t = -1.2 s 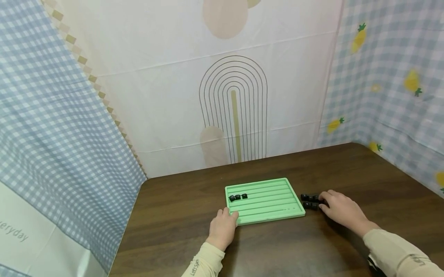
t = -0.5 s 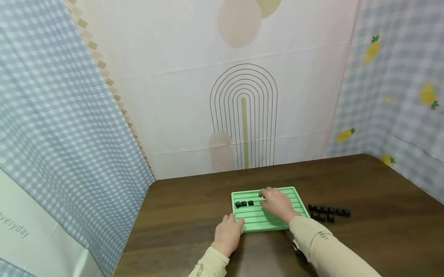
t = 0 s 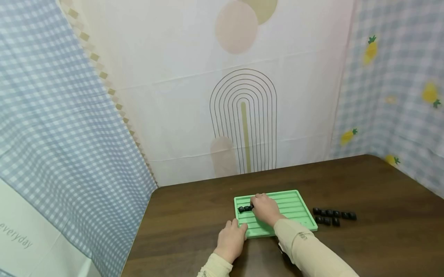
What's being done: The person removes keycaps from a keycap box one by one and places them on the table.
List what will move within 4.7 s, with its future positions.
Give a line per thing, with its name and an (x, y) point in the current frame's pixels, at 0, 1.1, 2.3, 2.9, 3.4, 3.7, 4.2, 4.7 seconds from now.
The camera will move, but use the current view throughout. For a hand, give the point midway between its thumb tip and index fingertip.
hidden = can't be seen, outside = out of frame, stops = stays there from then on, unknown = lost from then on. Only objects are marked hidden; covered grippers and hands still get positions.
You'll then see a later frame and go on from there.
black keycap: (253, 206) (307, 202) (345, 221) stops
black keycap: (247, 209) (247, 209) (247, 209) (247, 209) (247, 209) (247, 206) (247, 205) (281, 196)
right hand: (254, 207) (308, 203) (345, 222) (287, 200) (249, 207) (248, 207) (249, 207) (281, 198)

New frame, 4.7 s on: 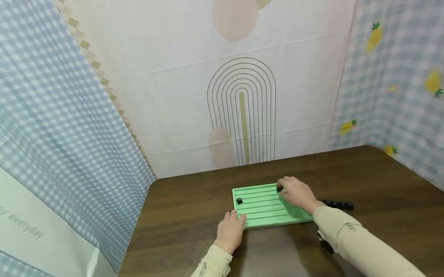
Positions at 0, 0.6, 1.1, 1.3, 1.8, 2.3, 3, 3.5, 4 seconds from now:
black keycap: (280, 189) (347, 205) (349, 213) (348, 213) (348, 214) (348, 214) (348, 214) (348, 214) hidden
right hand: (280, 190) (344, 207) (348, 215) (347, 214) (337, 204) (263, 194) (242, 200) (244, 196) unknown

